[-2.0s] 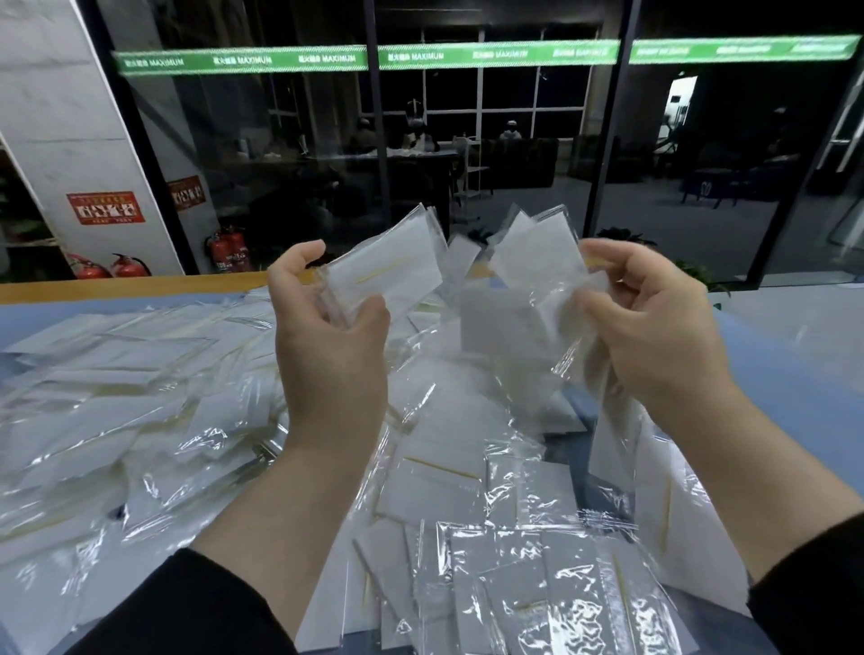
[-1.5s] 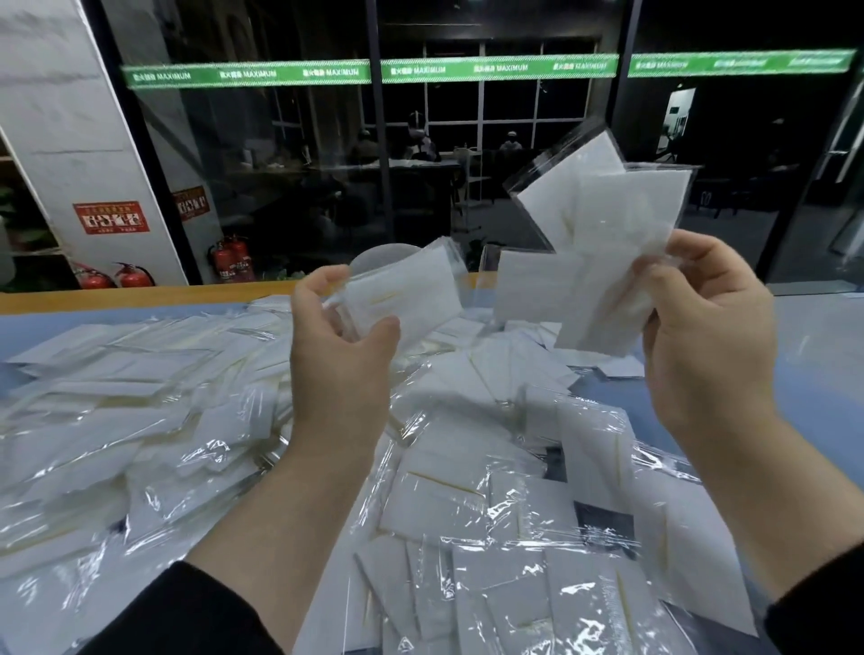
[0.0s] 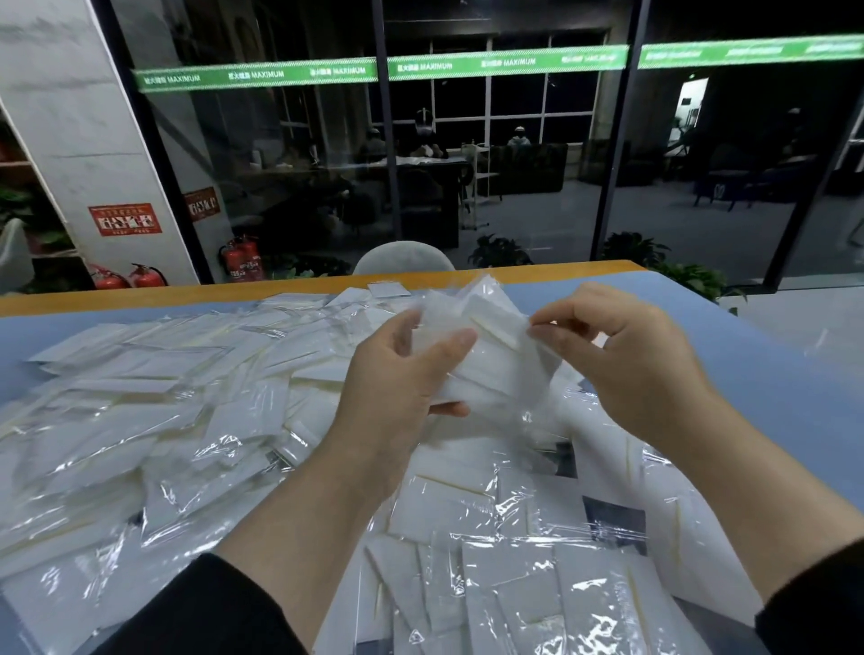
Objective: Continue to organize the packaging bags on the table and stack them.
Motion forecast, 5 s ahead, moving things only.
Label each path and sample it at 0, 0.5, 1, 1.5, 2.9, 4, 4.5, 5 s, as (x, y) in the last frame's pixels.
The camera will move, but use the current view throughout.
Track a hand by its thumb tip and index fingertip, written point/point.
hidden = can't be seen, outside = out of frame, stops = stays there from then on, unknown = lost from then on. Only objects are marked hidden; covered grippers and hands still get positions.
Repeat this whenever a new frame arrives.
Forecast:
stack of clear packaging bags: (473, 351) (480, 392) (501, 339) (450, 343) (452, 375) (489, 357) (468, 350) (358, 411)
clear bag with white insert: (695, 543) (695, 543) (695, 543) (695, 543) (600, 416) (617, 256) hidden hidden
left hand: (469, 329)/(447, 308) (476, 313)/(473, 356) (463, 301)/(433, 286) (448, 328)/(453, 333) (448, 357)/(455, 350) (492, 352)/(493, 359) (491, 378)/(479, 336) (401, 434)/(384, 397)
right hand: (539, 329)/(530, 329) (479, 412)/(462, 356) (517, 353)/(525, 337) (671, 446)/(708, 434) (604, 430)/(627, 415) (649, 218)/(641, 251) (549, 370)/(565, 238) outside/(599, 507)

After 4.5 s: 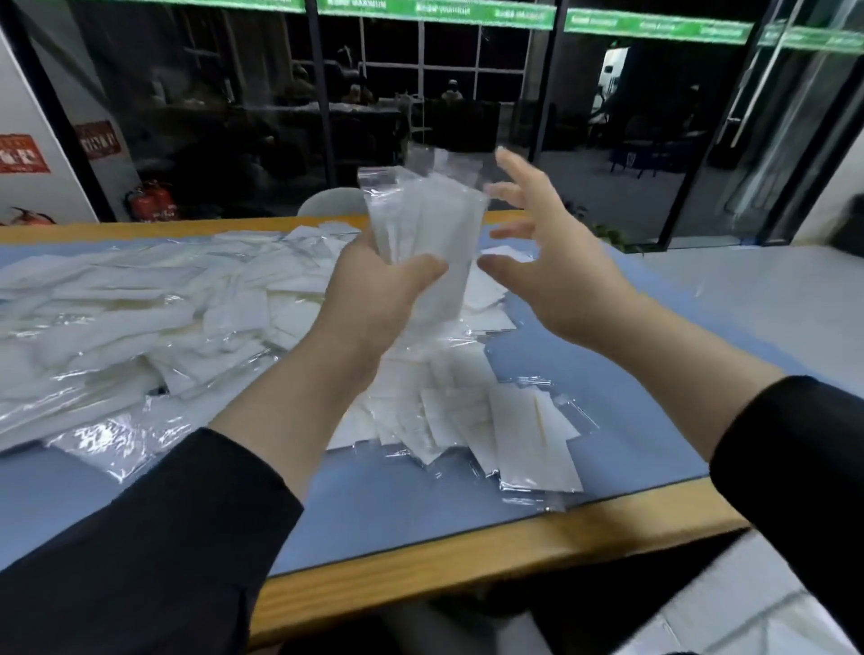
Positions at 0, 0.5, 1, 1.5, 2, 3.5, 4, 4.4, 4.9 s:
stack of clear packaging bags: (425, 246) (351, 280) (364, 323) (417, 360) (448, 388) (623, 386) (615, 325) (268, 308) (285, 338)
bunch of clear packaging bags: (520, 435) (520, 435) (510, 413) (501, 327) (515, 341) hidden hidden hidden hidden
clear bag with white insert: hidden hidden hidden hidden hidden (484, 389) (479, 391) (475, 392) (477, 295)
left hand: (442, 263)/(432, 238) (383, 295)/(369, 272) (388, 334)/(373, 316) (423, 322)/(416, 323) (429, 331)/(433, 323) (594, 326)/(597, 320) (598, 312)/(534, 314) (281, 292)/(259, 291) (292, 316)/(279, 309)
right hand: (481, 257)/(491, 163) (552, 468)/(512, 352) (526, 435)/(511, 394) (548, 342)/(528, 315) (573, 311)/(547, 325) (642, 395)/(658, 351) (640, 349)/(656, 317) (442, 445)/(465, 361) (505, 291)/(499, 291)

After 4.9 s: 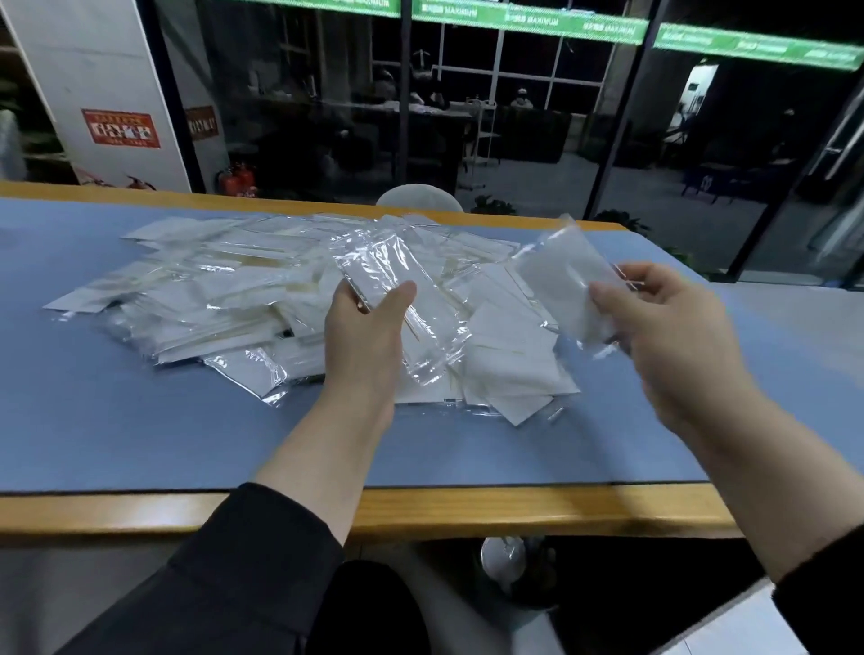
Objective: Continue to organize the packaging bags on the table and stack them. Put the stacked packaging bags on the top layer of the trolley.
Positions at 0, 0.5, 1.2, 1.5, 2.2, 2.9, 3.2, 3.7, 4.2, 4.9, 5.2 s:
stack of clear packaging bags: (402, 300) (395, 290) (398, 327) (397, 328) (485, 299) (701, 311) (714, 380) (741, 382) (735, 381) outside outside
bunch of clear packaging bags: hidden (493, 304) (479, 305) (483, 300) (591, 270) hidden hidden hidden hidden hidden hidden
left hand: (412, 282)/(399, 275) (407, 286)/(383, 270) (399, 313)/(386, 298) (398, 315)/(385, 301) (488, 277)/(474, 271) (665, 255)/(625, 271) (705, 307)/(692, 341) (696, 323)/(692, 345) (705, 308)/(712, 317) outside outside
right hand: (599, 281)/(593, 281) (509, 295)/(524, 286) (474, 347)/(499, 272) (476, 314)/(497, 270) (595, 281)/(595, 282) (732, 338)/(737, 295) (718, 401)/(728, 343) (757, 404)/(766, 334) (740, 397)/(745, 350) outside outside

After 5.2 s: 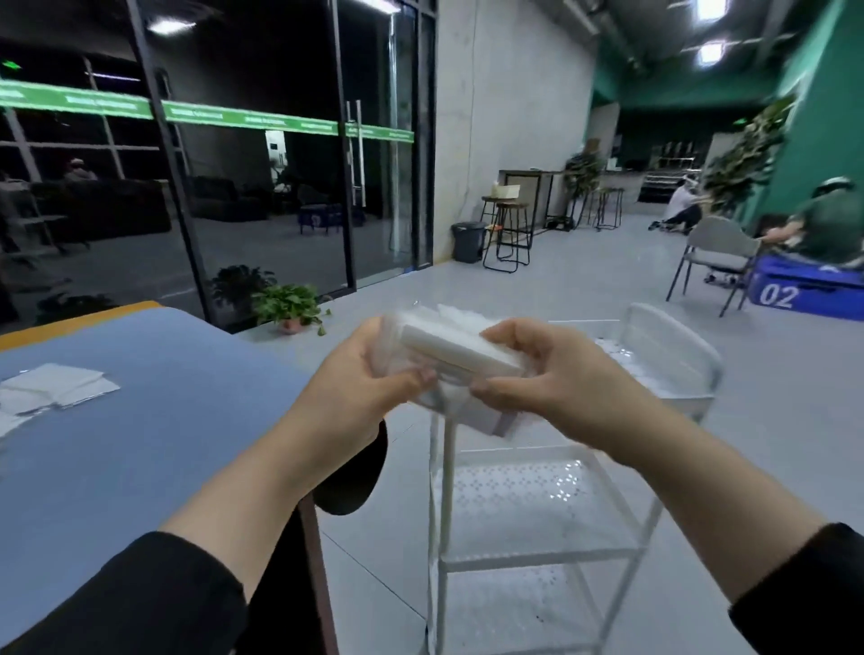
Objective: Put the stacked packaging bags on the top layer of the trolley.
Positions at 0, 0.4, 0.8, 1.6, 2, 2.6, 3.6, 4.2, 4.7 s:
stack of clear packaging bags: (452, 362) (587, 296) (595, 331) (557, 346) (537, 344) (538, 337) (553, 340) stops
left hand: (425, 378)/(422, 337) (578, 287)/(539, 251) (574, 370)/(546, 325) (547, 389)/(529, 333) (523, 372)/(509, 320) (556, 350)/(519, 294) (568, 340)/(548, 304) (574, 355)/(552, 301) (578, 355)/(553, 302)
right hand: (469, 391)/(471, 354) (601, 317)/(607, 309) (621, 331)/(636, 326) (564, 334)/(587, 353) (548, 319)/(560, 324) (544, 314)/(543, 340) (580, 297)/(548, 331) (576, 293)/(548, 320) (589, 295)/(556, 328)

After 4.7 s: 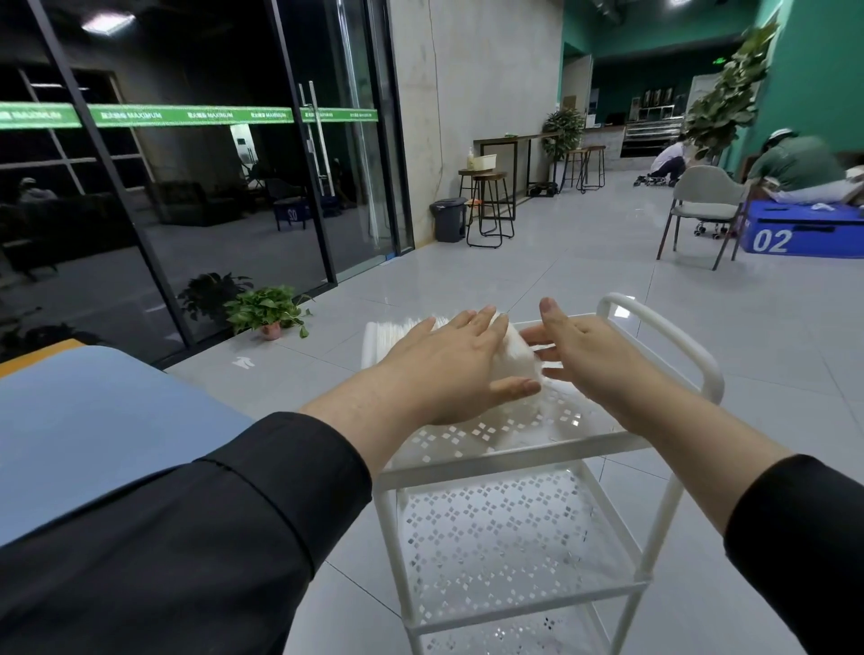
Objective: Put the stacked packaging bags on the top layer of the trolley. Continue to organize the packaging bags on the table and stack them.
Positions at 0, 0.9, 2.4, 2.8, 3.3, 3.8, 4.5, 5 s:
left hand: (535, 379)/(505, 307) (529, 372)/(500, 315) outside outside outside outside outside outside
right hand: (545, 298)/(511, 340) (538, 308)/(515, 345) outside outside outside outside outside outside

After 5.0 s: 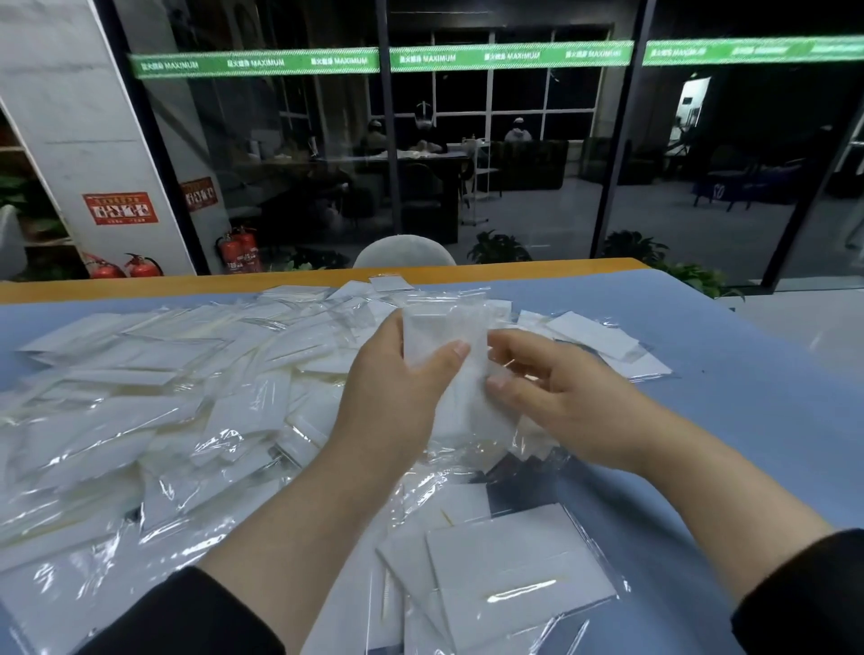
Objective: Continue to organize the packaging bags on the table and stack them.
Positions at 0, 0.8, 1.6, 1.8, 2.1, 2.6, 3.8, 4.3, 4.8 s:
stack of clear packaging bags: (448, 367) (465, 403) (455, 351) (483, 362) (502, 387) (419, 352) (396, 298) (382, 301) (377, 306)
clear bag with white insert: (594, 335) (594, 335) (594, 335) (611, 343) (610, 342) (454, 297) hidden hidden hidden
bunch of clear packaging bags: hidden hidden hidden hidden hidden hidden (483, 377) (500, 328) (522, 301)
left hand: (465, 335)/(454, 321) (417, 315)/(440, 350) (457, 336)/(421, 268) (487, 356)/(435, 269) (494, 366)/(488, 350) (405, 298)/(412, 315) (406, 325)/(403, 320) (393, 311)/(397, 308) (369, 297)/(393, 302)
right hand: (482, 378)/(462, 356) (482, 405)/(479, 377) (593, 325)/(640, 333) (586, 338)/(645, 351) (585, 344)/(630, 343) (467, 305)/(448, 298) (503, 370)/(481, 360) (520, 314)/(506, 312) (552, 291)/(529, 288)

